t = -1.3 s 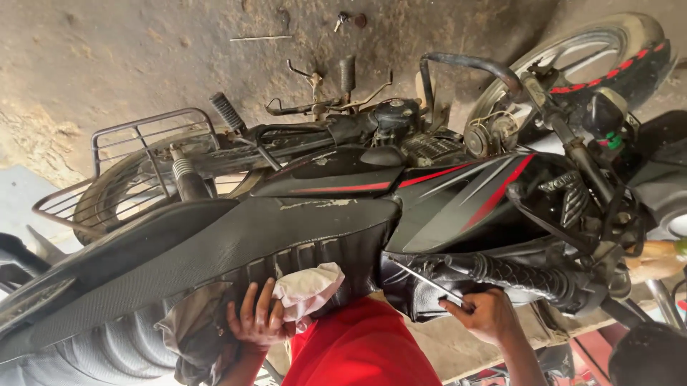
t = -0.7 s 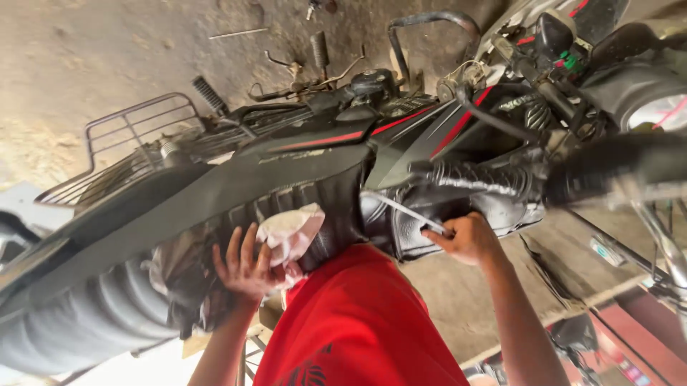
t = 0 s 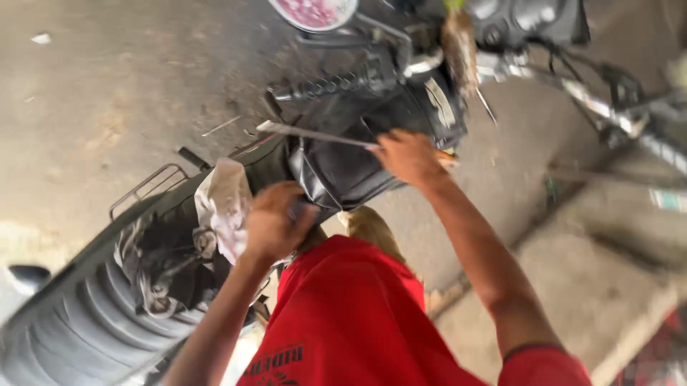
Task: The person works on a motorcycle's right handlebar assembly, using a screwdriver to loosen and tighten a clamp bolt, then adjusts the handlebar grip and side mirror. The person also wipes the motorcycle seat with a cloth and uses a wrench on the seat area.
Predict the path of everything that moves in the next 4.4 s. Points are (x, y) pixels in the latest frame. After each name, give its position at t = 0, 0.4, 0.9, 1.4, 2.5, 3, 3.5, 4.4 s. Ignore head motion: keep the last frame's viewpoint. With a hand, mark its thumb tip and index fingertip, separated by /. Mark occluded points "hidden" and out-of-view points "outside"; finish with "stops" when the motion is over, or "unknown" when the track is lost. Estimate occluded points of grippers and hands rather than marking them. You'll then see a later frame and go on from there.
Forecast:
long screwdriver with orange handle: (354, 143) (336, 118) (331, 119) (337, 131) (371, 137) (389, 140) (567, 68) (454, 79)
left hand: (311, 209)/(298, 190) (384, 210)/(371, 193) (366, 167)/(351, 161) (343, 139)/(350, 141) (368, 136)/(369, 140) (429, 162)/(437, 153) (386, 119)/(393, 109) (402, 132)/(404, 114)
right hand: (370, 153)/(385, 151) (354, 131)/(380, 116) (348, 131)/(374, 106) (369, 96)/(386, 107) (426, 178)/(437, 172) (434, 177)/(445, 161) (501, 84)/(487, 93) (440, 126)/(436, 117)

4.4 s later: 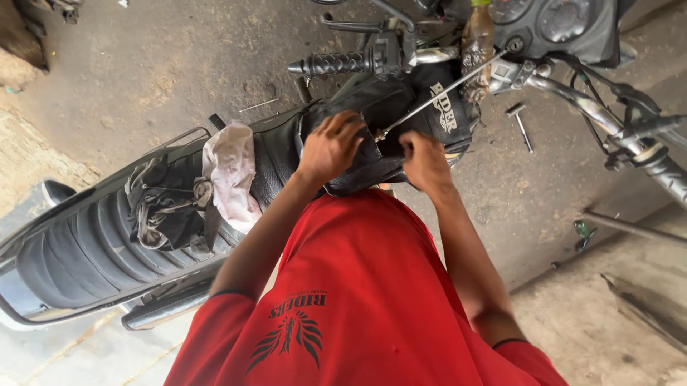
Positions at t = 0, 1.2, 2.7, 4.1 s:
long screwdriver with orange handle: (421, 107) (416, 89) (386, 114) (386, 112)
left hand: (359, 139)/(362, 123) (338, 151)/(337, 146) (387, 152)/(390, 131) (343, 129)/(350, 113)
right hand: (405, 149)/(403, 140) (445, 117)/(442, 111) (438, 90)/(467, 76) (424, 75)/(431, 63)

